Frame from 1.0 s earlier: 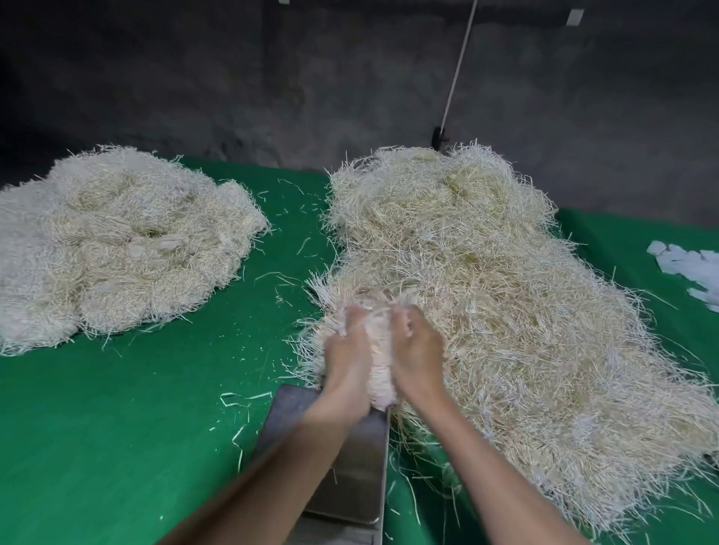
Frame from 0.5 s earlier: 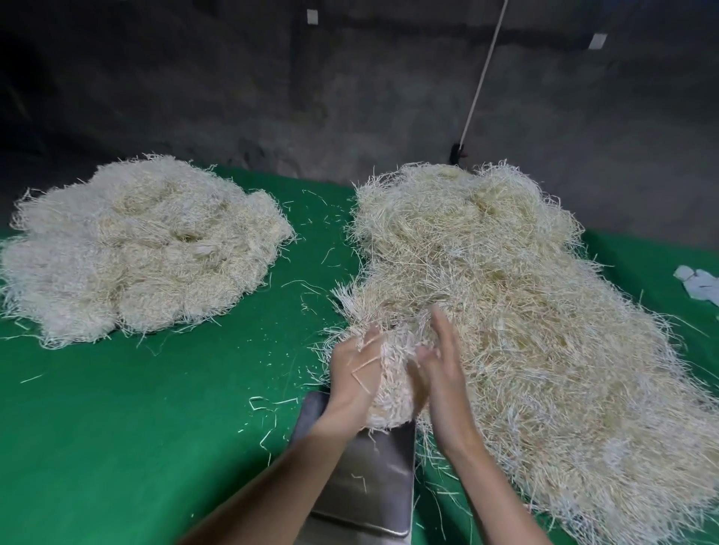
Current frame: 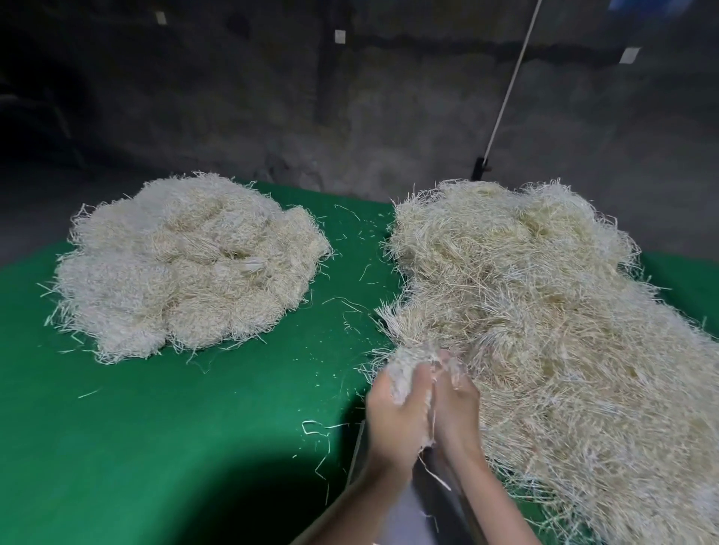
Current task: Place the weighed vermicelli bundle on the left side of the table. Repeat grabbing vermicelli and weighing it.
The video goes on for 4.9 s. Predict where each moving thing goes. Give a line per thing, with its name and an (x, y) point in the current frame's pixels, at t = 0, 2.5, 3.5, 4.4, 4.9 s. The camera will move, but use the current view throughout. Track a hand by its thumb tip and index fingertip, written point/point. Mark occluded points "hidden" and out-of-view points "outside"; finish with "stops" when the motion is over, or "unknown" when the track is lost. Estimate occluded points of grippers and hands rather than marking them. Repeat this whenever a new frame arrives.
compact pale vermicelli bundle: (416, 380) hidden (218, 379) stops
loose pale vermicelli bundle: hidden hidden (523, 299) (491, 321) (613, 341)
left hand: (430, 368)/(422, 353) (231, 265)/(216, 249) (527, 354)/(477, 309) (545, 308)/(508, 291) (594, 313)/(571, 316)
right hand: (437, 348)/(424, 360) (302, 406)/(304, 384) (529, 307)/(555, 281) (529, 344)/(517, 338) (678, 306)/(697, 292)

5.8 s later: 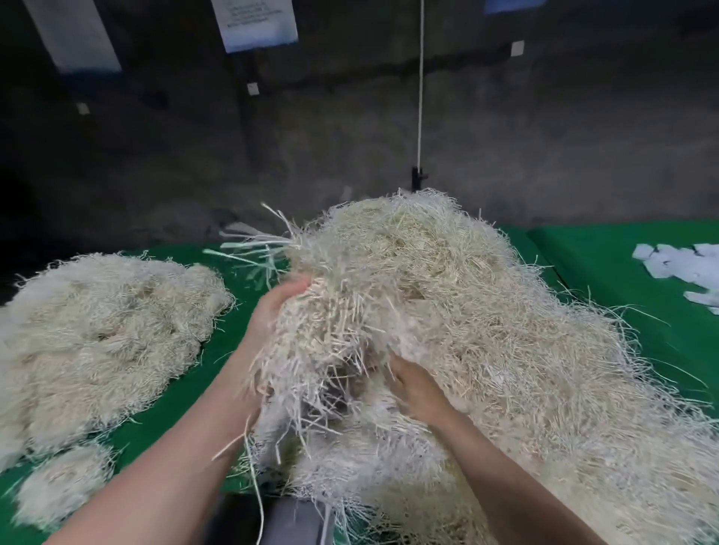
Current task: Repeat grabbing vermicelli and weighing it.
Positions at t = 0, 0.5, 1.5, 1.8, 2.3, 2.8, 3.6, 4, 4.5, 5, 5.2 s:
loose pale vermicelli bundle: (320, 335) (292, 309) (191, 328) (138, 503) (64, 523) (11, 470) (134, 484) (111, 526) outside outside outside
left hand: (305, 287)/(316, 278) (283, 261)/(277, 266) (218, 285)/(187, 242) (249, 400)/(271, 365) (218, 432)/(228, 376) (152, 358)/(229, 373) (177, 413)/(219, 407) (213, 445)/(214, 431) (163, 483)/(193, 471) (129, 481)/(143, 475) (127, 479)/(152, 460)
right hand: (382, 369)/(372, 362) (373, 359)/(371, 335) (266, 395)/(256, 386) (225, 376)/(224, 387) (204, 387)/(284, 352) (157, 396)/(155, 408) (236, 472)/(306, 401) outside/(192, 447) outside/(282, 478) outside/(270, 480) outside/(259, 472)

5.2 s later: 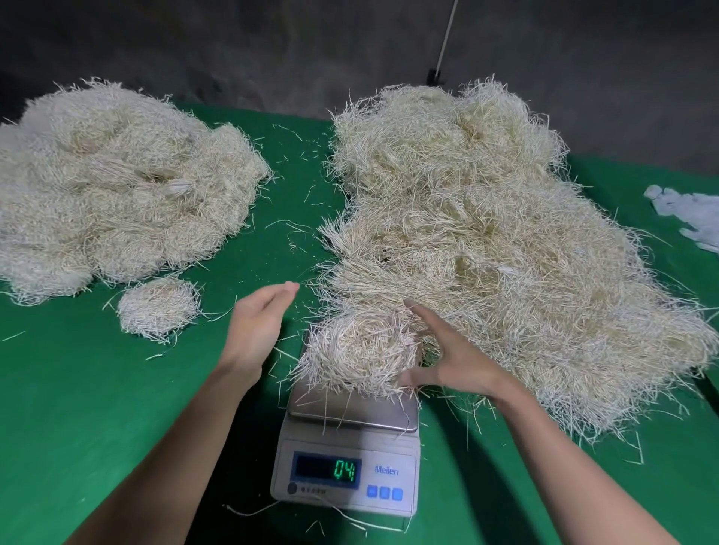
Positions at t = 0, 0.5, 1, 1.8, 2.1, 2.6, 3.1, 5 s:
loose pale vermicelli bundle: (357, 353) (357, 353) (357, 353) (357, 353) (357, 353) (386, 286) (413, 215) (429, 232)
left hand: (292, 287)/(298, 279) (311, 268)/(320, 263) (316, 269)/(323, 266) (323, 274)/(332, 273) (326, 312)/(332, 309) (304, 262)/(306, 264) (390, 191)/(384, 214) (418, 204)/(425, 202)
right hand: (393, 377)/(401, 296) (419, 313)/(413, 264) (415, 315)/(409, 270) (401, 332)/(403, 260) (363, 393)/(353, 288) (381, 304)/(404, 255) (502, 209)/(495, 211) (423, 228)/(446, 211)

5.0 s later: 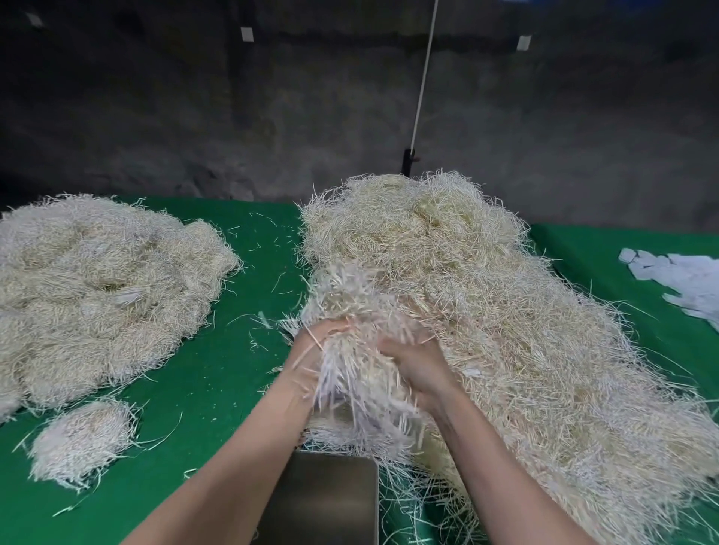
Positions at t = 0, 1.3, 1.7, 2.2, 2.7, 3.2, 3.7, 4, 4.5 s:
loose pale vermicelli bundle: (359, 360) (325, 331) (310, 374) (292, 521) (299, 527) outside outside outside outside
left hand: (353, 321)/(357, 322) (321, 301)/(330, 290) (314, 338)/(303, 336) (273, 467)/(268, 397) (284, 476)/(269, 450) (210, 424)/(224, 410) (238, 418)/(250, 417) (246, 420)/(256, 419) (280, 468)/(269, 408)
right hand: (367, 341)/(398, 313) (477, 341)/(465, 303) (307, 397)/(344, 356) (301, 486)/(302, 447) outside/(327, 505) outside/(336, 440) (344, 463)/(326, 427) (336, 470)/(321, 428) outside/(325, 436)

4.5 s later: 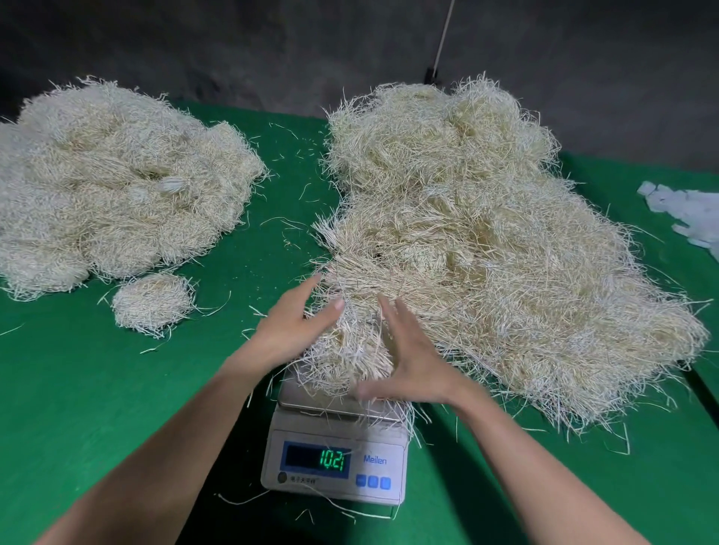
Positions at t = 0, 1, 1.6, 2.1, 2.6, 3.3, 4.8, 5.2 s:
loose pale vermicelli bundle: (346, 354) hidden (376, 255) (390, 296) (394, 260) (373, 260) (391, 259) (398, 280)

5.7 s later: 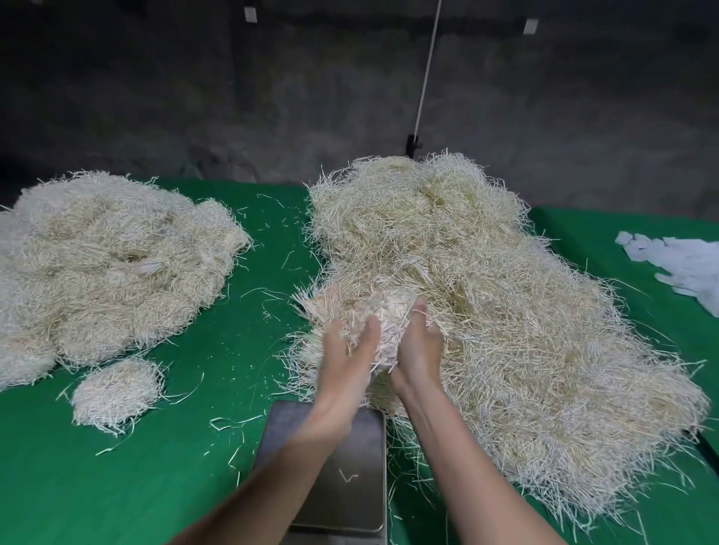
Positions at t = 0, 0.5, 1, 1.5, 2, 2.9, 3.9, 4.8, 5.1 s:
loose pale vermicelli bundle: (382, 328) (349, 335) (364, 370) (377, 332) (352, 340) (376, 366) (370, 363) (365, 371) (348, 376)
left hand: (372, 314)/(344, 315) (324, 293)/(350, 317) (337, 310)/(349, 335) (379, 313)/(371, 317) (340, 303)/(355, 321) (355, 284)/(357, 299) (365, 306)/(355, 313) (337, 313)/(342, 333) (336, 293)/(362, 315)
right hand: (412, 296)/(404, 312) (363, 320)/(348, 359) (384, 335)/(373, 342) (394, 298)/(394, 310) (369, 326)/(358, 358) (397, 310)/(396, 314) (393, 306)/(383, 294) (401, 323)/(396, 304) (349, 313)/(337, 305)

